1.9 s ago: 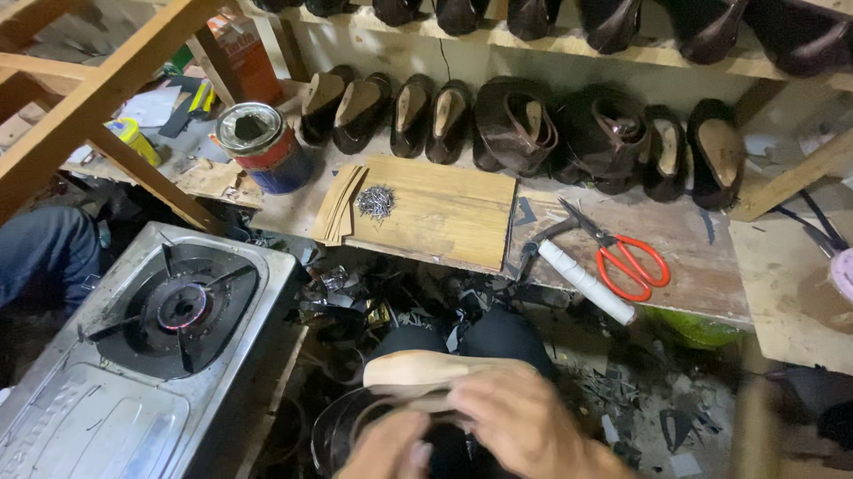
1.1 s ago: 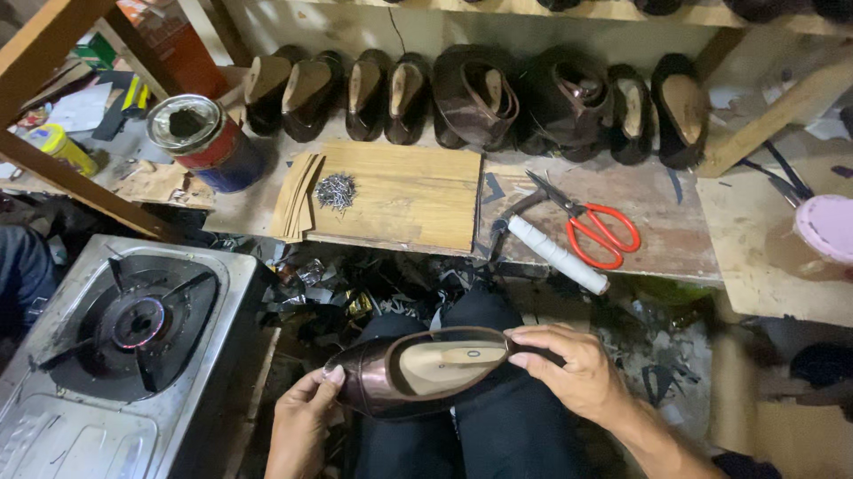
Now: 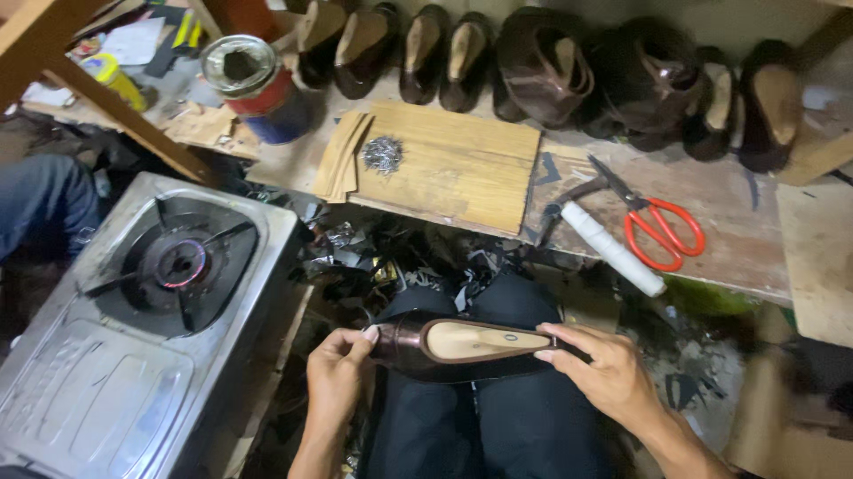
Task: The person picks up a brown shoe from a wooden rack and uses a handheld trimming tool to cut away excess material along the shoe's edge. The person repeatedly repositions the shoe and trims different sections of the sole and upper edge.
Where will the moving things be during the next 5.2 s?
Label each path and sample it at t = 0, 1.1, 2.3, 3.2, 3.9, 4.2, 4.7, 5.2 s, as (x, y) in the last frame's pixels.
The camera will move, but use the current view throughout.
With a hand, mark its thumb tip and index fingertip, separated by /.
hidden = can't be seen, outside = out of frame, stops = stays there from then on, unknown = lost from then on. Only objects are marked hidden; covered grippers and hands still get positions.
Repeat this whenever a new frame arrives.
brown leather shoe on a wooden last: (460, 347) (460, 399) (491, 379) (471, 462) (474, 446) outside outside outside
metal pincers with white-wrapped handles: hidden hidden hidden hidden (589, 460) outside outside outside
left hand: (371, 332)/(371, 343) (355, 396)/(355, 398) (398, 397)/(404, 397) (459, 446)/(465, 406) (467, 414)/(456, 378) (518, 477)/(505, 435) outside outside/(547, 462)
right hand: (547, 357)/(546, 329) (558, 418)/(550, 384) (463, 464)/(461, 425) (482, 458)/(471, 416) (574, 458)/(572, 439) outside outside outside

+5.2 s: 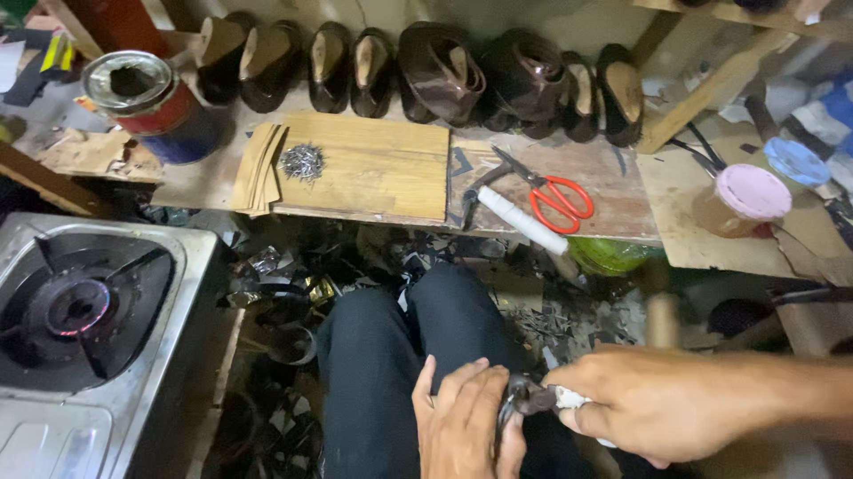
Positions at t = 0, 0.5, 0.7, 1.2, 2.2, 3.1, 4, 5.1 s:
brown leather shoe on a wooden last: (496, 428) (479, 382) (480, 381) (461, 384) (511, 426) (471, 377) (481, 413) (472, 408)
metal pincers with white-wrapped handles: (553, 399) (516, 374) (513, 380) (522, 386) (599, 429) (508, 359) (514, 379) (478, 367)
left hand: (516, 423)/(502, 374) (490, 384)/(473, 331) (483, 377)/(467, 327) (455, 375)/(448, 328) (530, 440)/(532, 389) (460, 358)/(467, 312) (464, 385)/(477, 343) (450, 387)/(458, 334)
right hand: (575, 416)/(577, 424) (523, 398)/(515, 372) (514, 400)/(510, 374) (526, 402)/(509, 398) (616, 447)/(618, 443) (509, 378)/(501, 360) (521, 404)/(531, 404) (486, 385)/(497, 382)

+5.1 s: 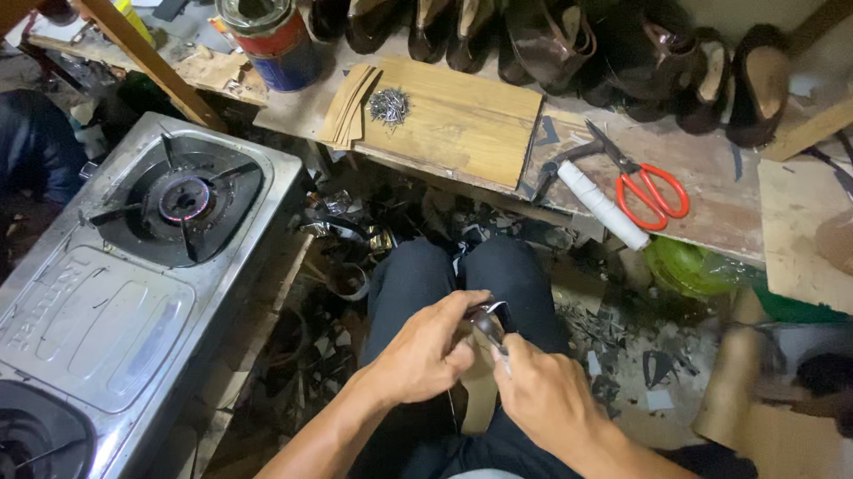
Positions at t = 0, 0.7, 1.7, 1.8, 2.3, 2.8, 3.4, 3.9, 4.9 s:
brown leather shoe on a wooden last: (477, 373) (468, 329) (473, 304) (475, 302) (455, 321) (440, 338) (482, 370) (493, 368) (460, 296)
metal pincers with white-wrapped handles: (496, 338) (582, 351) hidden hidden (509, 434) hidden hidden hidden (543, 399)
left hand: (460, 346)/(482, 298) (447, 305)/(466, 267) (376, 246)/(376, 215) (367, 269)/(404, 238) (407, 301)/(407, 280) (403, 329)/(408, 305) (435, 379)/(436, 376) (444, 374)/(487, 368) (507, 328)/(499, 291)
right hand: (499, 357)/(512, 358) (532, 358)/(518, 343) (535, 341)/(527, 320) (528, 360)/(537, 321) (514, 383)/(522, 335) (525, 404)/(515, 358) (540, 379)/(544, 371) (541, 373)/(536, 369) (548, 395)/(551, 360)

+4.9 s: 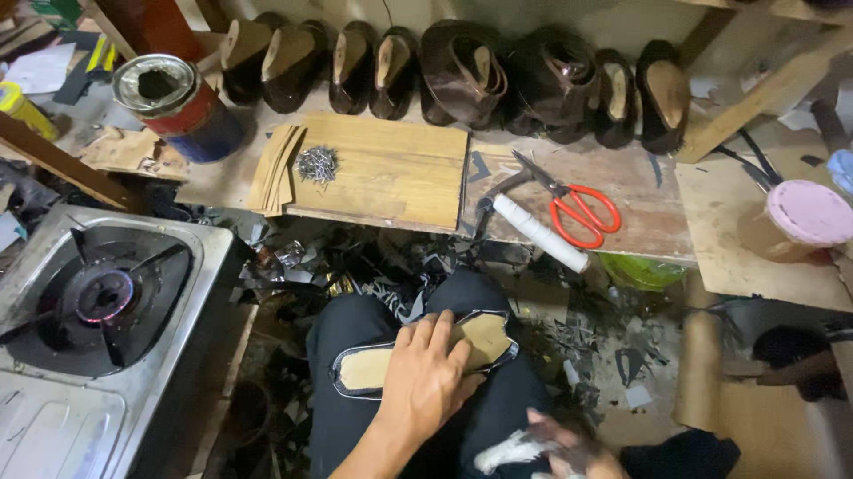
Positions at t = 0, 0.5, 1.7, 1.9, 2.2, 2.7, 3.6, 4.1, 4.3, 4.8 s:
brown leather shoe on a wooden last: (424, 357) (421, 366) (397, 353) (404, 351) (410, 368) (408, 368) (419, 365) (419, 357) (421, 357) (413, 359)
metal pincers with white-wrapped handles: (526, 450) (757, 419) (485, 335) (492, 342) (507, 353) (521, 356) (581, 338) (509, 353) (535, 343) (524, 373)
left hand: (477, 382)/(462, 345) (475, 387)/(460, 353) (452, 359)/(443, 338) (460, 369)/(450, 338) (470, 378)/(464, 355) (467, 383)/(459, 365) (471, 387)/(461, 361) (475, 379)/(465, 352) (470, 378)/(460, 351) (475, 380)/(475, 328)
right hand: (532, 440)/(529, 400) (693, 450)/(732, 328) (486, 354)/(481, 340) (495, 356)/(502, 354) (516, 370)/(515, 370) (522, 361)/(517, 363) (567, 339)/(549, 324) (511, 364)/(508, 375) (514, 350)/(509, 363) (516, 380)/(509, 384)

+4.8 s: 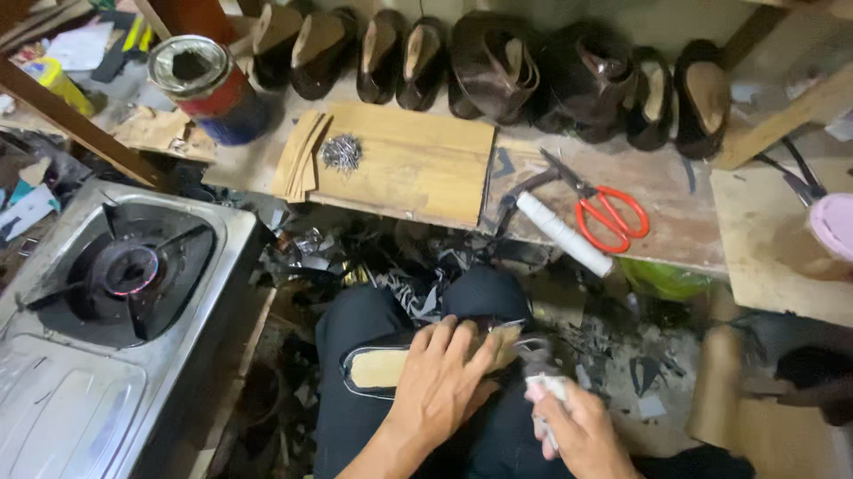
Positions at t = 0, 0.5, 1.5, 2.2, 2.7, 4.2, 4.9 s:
brown leather shoe on a wooden last: (429, 359) (447, 341) (420, 384) (411, 341) (411, 334) (423, 314) (426, 325)
metal pincers with white-wrapped handles: (541, 381) (551, 393) (448, 470) (406, 410) (421, 414) (433, 371) (490, 420)
left hand: (492, 385)/(495, 332) (443, 327)/(421, 296) (380, 470)/(377, 438) (365, 402)/(359, 367) (380, 389)/(380, 357) (392, 351)/(389, 325) (386, 373)/(379, 319)
right hand: (532, 387)/(525, 390) (546, 400)/(526, 381) outside/(443, 443) (404, 417)/(404, 394) (426, 435)/(420, 391) (446, 394)/(450, 380) (439, 400)/(443, 376)

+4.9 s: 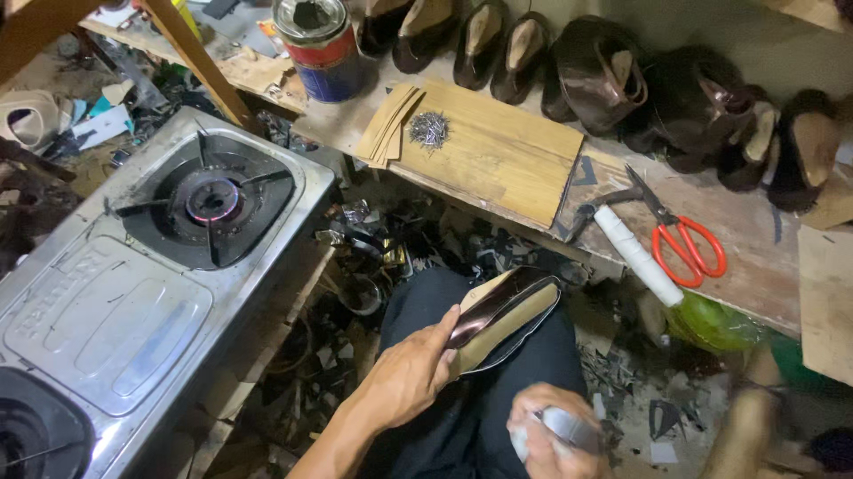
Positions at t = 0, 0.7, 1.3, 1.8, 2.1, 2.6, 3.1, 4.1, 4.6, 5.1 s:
brown leather shoe on a wooden last: (496, 322) (496, 351) (469, 341) (349, 249) (206, 180) (206, 190) (397, 347) (534, 412) (525, 418) (526, 425)
metal pincers with white-wrapped handles: (557, 428) (622, 356) (567, 402) (443, 256) (265, 170) (269, 164) (522, 361) (581, 383) (588, 410) (581, 391)
left hand: (448, 359)/(450, 305) (430, 382)/(443, 338) (402, 320)/(423, 302) (344, 315)/(359, 282) (373, 315)/(380, 286) (323, 309)/(344, 276) (399, 335)/(402, 297) (556, 408)/(545, 345) (543, 385)/(544, 347) (538, 383)/(547, 350)
right hand: (506, 397)/(513, 375) (608, 346)/(591, 344) (567, 413)/(551, 377) (418, 271)/(431, 224) (260, 186)/(244, 139) (262, 191)/(253, 143) (492, 351)/(488, 341) (608, 420)/(584, 376) (584, 426)/(577, 417) (603, 421)/(578, 370)

